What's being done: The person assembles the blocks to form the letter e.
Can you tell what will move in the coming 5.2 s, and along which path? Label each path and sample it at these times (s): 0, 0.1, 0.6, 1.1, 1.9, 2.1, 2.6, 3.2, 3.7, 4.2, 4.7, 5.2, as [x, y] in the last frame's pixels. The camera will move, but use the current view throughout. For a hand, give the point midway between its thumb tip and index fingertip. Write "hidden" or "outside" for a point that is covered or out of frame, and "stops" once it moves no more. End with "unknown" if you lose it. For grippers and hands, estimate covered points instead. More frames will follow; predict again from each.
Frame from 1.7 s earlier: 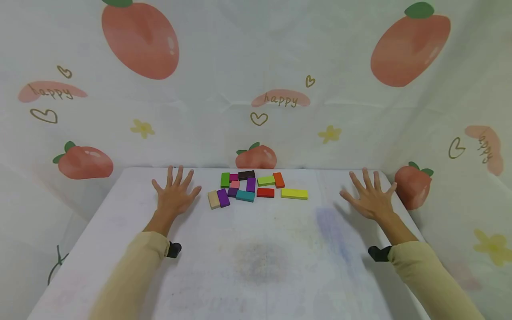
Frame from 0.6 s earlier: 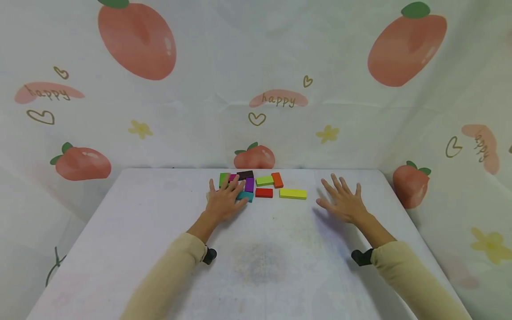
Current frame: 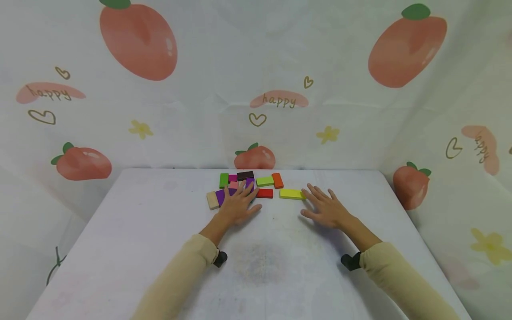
red block: [265, 193] [265, 193] [265, 194] [268, 201] [271, 214] [273, 219] [274, 224] [277, 225] [277, 227] [277, 229] hidden hidden
long yellow block: [293, 194] [293, 194] [293, 197] [294, 199] [299, 215] [300, 217] [301, 223] [301, 225] stops

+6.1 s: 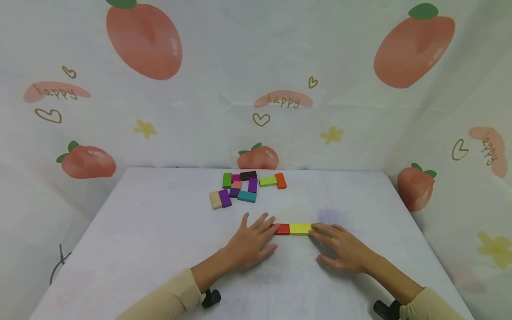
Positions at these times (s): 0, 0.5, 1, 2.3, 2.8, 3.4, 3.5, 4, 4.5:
small dark purple block: [234, 193] [234, 193] [235, 193] [237, 205] [248, 217] [258, 225] [260, 226] [262, 228] [265, 228]
left hand: [276, 237] [238, 199] [234, 200] [234, 218] [243, 230] [253, 239] [254, 240] [257, 242] [260, 243]

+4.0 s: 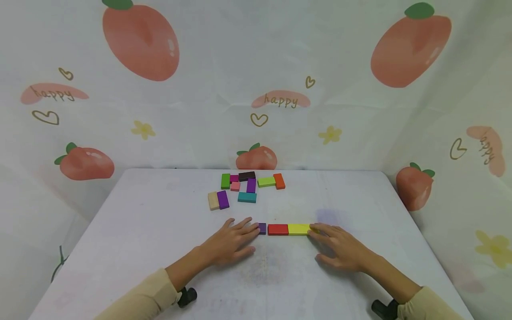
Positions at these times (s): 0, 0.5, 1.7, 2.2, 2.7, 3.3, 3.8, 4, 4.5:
orange block: [279, 181] [279, 181] [279, 181] [279, 181] [279, 181] [279, 181] [281, 183] [282, 183] [286, 190]
left hand: [255, 243] [258, 243] [261, 239] [266, 229] [270, 199] [277, 191] unknown

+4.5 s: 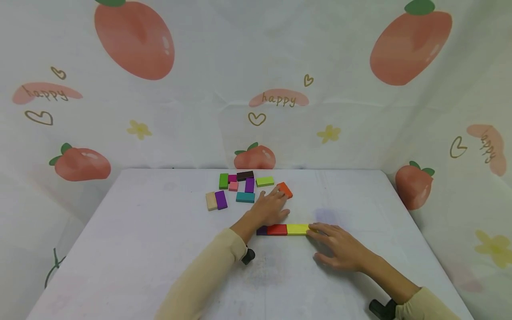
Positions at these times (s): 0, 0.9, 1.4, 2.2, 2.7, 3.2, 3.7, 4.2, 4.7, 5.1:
orange block: [285, 190] [291, 197] [299, 202] [310, 210] [313, 212] stops
left hand: [287, 205] [289, 208] [296, 213] [305, 219] [308, 222] [310, 222] [310, 223] [309, 222] [310, 222] [307, 216]

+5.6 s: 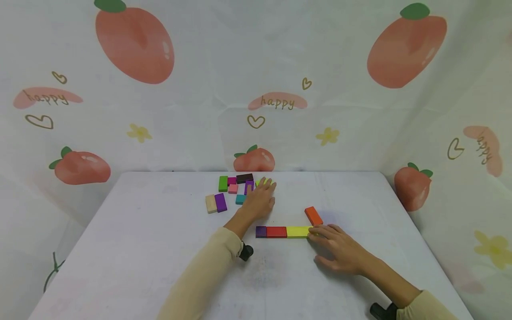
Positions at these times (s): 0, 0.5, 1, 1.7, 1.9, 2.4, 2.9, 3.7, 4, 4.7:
lime green block: [264, 183] [267, 185] [271, 188] [283, 193] [286, 194] [293, 199] [296, 201] stops

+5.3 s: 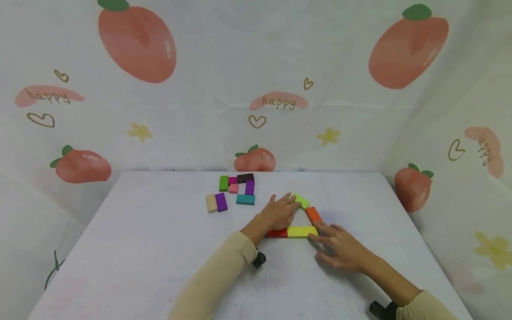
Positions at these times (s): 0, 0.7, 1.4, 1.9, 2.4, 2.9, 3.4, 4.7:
teal block: [246, 200] [246, 200] [246, 200] [246, 200] [249, 201] [257, 200] [267, 199] hidden
left hand: [296, 210] [296, 210] [275, 206] [240, 208] [241, 209] [249, 209] [259, 207] unknown

